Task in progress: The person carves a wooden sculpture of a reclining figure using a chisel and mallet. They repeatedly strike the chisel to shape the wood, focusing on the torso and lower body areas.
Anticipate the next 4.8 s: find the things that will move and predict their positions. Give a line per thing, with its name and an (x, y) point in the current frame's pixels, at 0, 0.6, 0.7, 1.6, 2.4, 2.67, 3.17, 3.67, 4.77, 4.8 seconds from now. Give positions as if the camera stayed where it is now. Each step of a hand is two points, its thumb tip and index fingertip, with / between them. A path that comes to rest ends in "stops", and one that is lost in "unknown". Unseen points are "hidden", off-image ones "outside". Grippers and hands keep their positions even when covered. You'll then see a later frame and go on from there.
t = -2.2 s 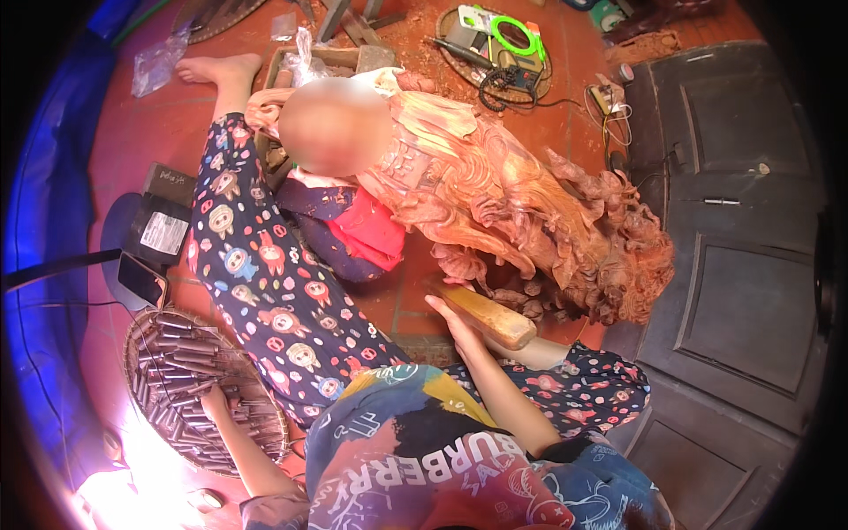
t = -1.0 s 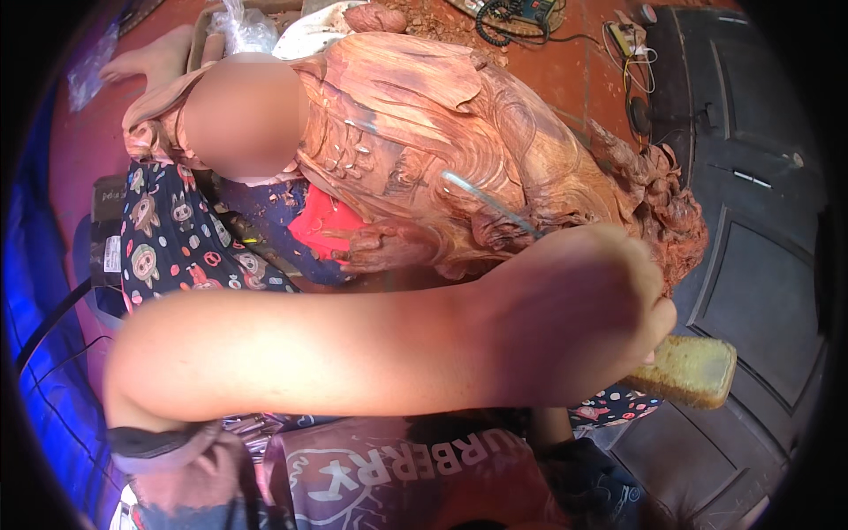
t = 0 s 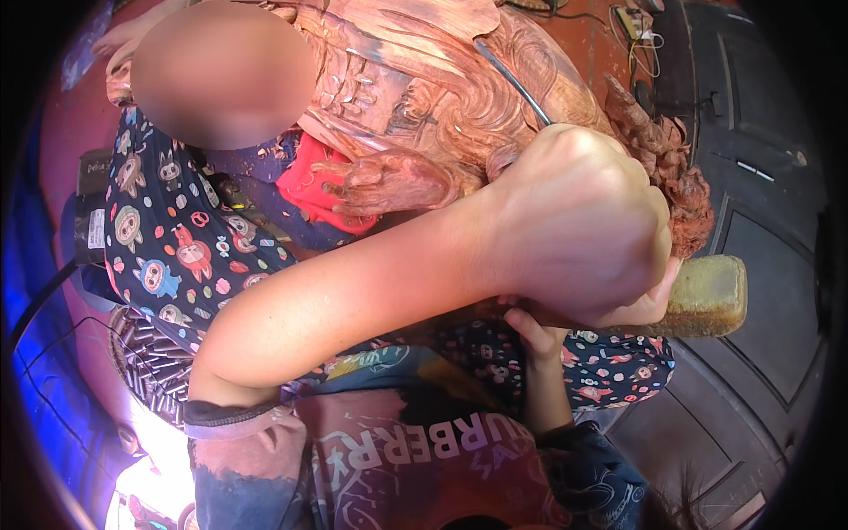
wooden mallet: (656, 310) (636, 333) (624, 343) (601, 344) (644, 355) (651, 355) (651, 357) (651, 361) (591, 356) (592, 352)
wide-bladed chisel: (538, 110) (537, 108) (535, 108) (513, 100) (531, 121) (532, 115) (533, 116) (530, 112) (513, 105) (514, 105)
left hand: (647, 267)/(611, 243) (636, 258)/(608, 238) (634, 260)/(610, 236) (608, 276)/(581, 254) (647, 325)/(571, 278) (658, 325)/(574, 275) (652, 324)/(569, 276) (658, 316)/(575, 276) (658, 309)/(563, 263) (656, 308)/(563, 262)
right hand: (507, 315)/(510, 290) (500, 316)/(512, 293) (504, 305)/(517, 287) (506, 295)/(523, 273) (513, 298)/(529, 275) (514, 298)/(531, 274) (514, 298)/(532, 272) (515, 298)/(534, 271) (506, 305)/(518, 289) (505, 304)/(517, 290)

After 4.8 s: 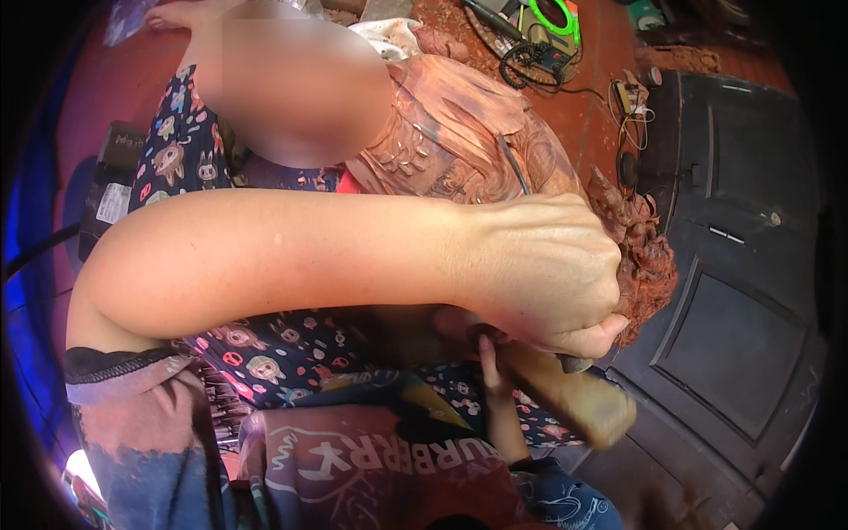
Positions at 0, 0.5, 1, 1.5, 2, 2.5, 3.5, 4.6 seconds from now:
wooden mallet: (559, 387) (555, 364) (552, 371) (560, 361) (554, 370) (547, 343) (557, 330) (564, 355)
wide-bladed chisel: (522, 183) (517, 174) (514, 179) (522, 189) (512, 179) (504, 170) (502, 158) (507, 171)
left hand: (609, 330)/(542, 297) (605, 318)/(542, 285) (593, 312)/(533, 283) (607, 323)/(544, 292) (592, 316)/(532, 281) (581, 294)/(537, 269) (595, 274)/(542, 250) (586, 290)/(541, 266)
right hand: (484, 341)/(495, 330) (479, 334)/(496, 326) (469, 329)/(486, 327) (471, 333)/(486, 329) (462, 337)/(481, 328) (463, 327)/(485, 322) (466, 329)/(489, 321) (470, 345)/(493, 331)

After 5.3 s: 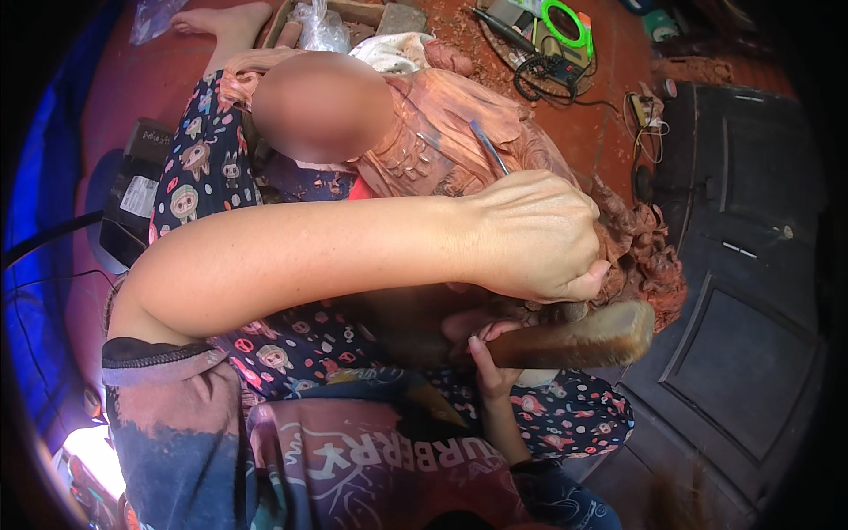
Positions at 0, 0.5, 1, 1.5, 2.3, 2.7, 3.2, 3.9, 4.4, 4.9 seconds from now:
wooden mallet: (556, 343) (564, 358) (554, 334) (603, 399) (526, 345) (510, 353) (523, 352) (504, 340) (575, 377) (630, 373)
wide-bladed chisel: (501, 164) (501, 160) (491, 153) (480, 263) hidden hidden hidden hidden hidden hidden
narrow-bladed chisel: hidden hidden hidden hidden hidden hidden hidden hidden (418, 360) (535, 222)
left hand: (591, 275)/(539, 253) (592, 266)/(540, 245) (590, 259)/(540, 238) (603, 365)/(538, 351) (189, 341)/(198, 355) (192, 439)/(200, 439) (217, 421)/(223, 423) (236, 409)/(236, 414) (408, 386)/(410, 331) (626, 333)/(592, 315)
right hand: (467, 343)/(490, 334) (471, 342)/(491, 337) (468, 341)/(489, 336) (485, 357)/(505, 352) (462, 351)/(474, 345) (452, 357)/(462, 348) (462, 356)/(469, 348) (454, 359)/(463, 350) (484, 377)/(506, 365) (492, 355)/(513, 345)

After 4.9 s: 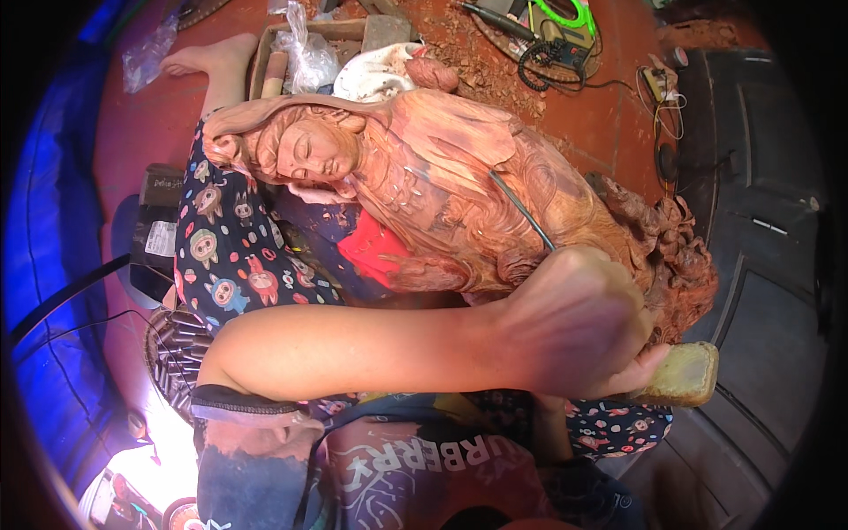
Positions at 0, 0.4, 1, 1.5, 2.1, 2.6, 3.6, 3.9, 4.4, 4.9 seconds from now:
wooden mallet: (656, 382) (635, 383) (623, 394) (626, 388) (627, 387) (620, 363) (625, 366) (645, 379) (602, 381) (617, 375)
narrow-bladed chisel: (545, 238) (538, 224) (527, 206) (513, 192) (511, 187) (506, 179) (492, 166) (546, 219) (629, 322) (677, 409)
left hand: (644, 353)/(609, 334) (641, 323)/(609, 317) (636, 307)/(609, 308) (637, 292)/(603, 296) (643, 276)/(605, 283) (643, 261)/(606, 271) (639, 230)/(598, 242) (652, 305)/(612, 305) (526, 451)/(521, 412) (661, 452)/(662, 417)
right hand: (516, 368)/(537, 357) (516, 363)/(536, 352) (520, 355)/(540, 344) (525, 353)/(542, 342) (531, 348)/(546, 346) (525, 351)/(545, 349) (523, 351)/(545, 345) (523, 358)/(542, 347) (513, 379)/(532, 363) (523, 391)/(542, 373)

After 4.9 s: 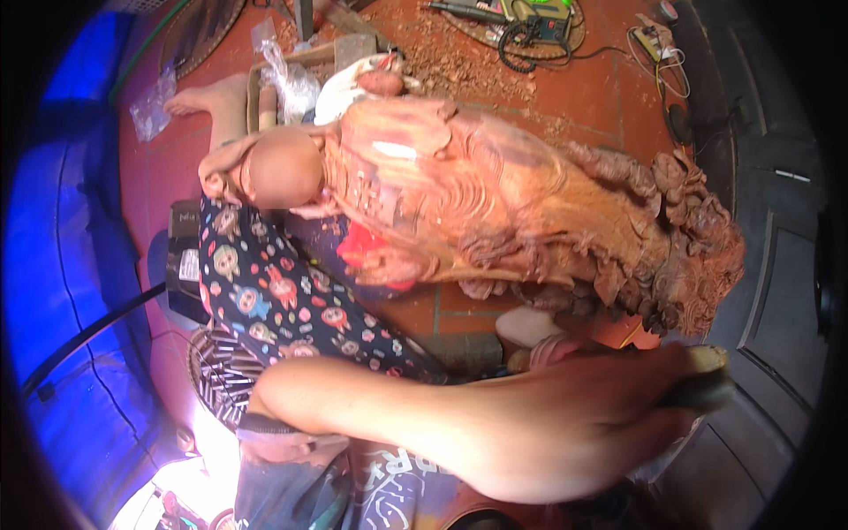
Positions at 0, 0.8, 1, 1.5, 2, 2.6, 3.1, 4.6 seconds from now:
wooden mallet: (636, 358) (609, 376) (606, 375) (592, 351) (588, 382) (450, 386) (709, 396) hidden
narrow-bladed chisel: (682, 395) (442, 218) (425, 220) (471, 248) (209, 329) hidden hidden hidden
left hand: (659, 448)/(666, 404) (472, 250)/(435, 173) (460, 250)/(422, 173) (475, 283)/(469, 205) (226, 331)/(220, 319) (283, 414)/(285, 424) (209, 341)/(202, 336) (170, 308)/(177, 302)
right hand: (536, 380)/(555, 359) (520, 381)/(541, 363) (517, 380)/(538, 363) (508, 370)/(530, 355) (507, 384)/(521, 366) (479, 389)/(488, 368) (680, 396)/(696, 388) (534, 333)/(533, 325)

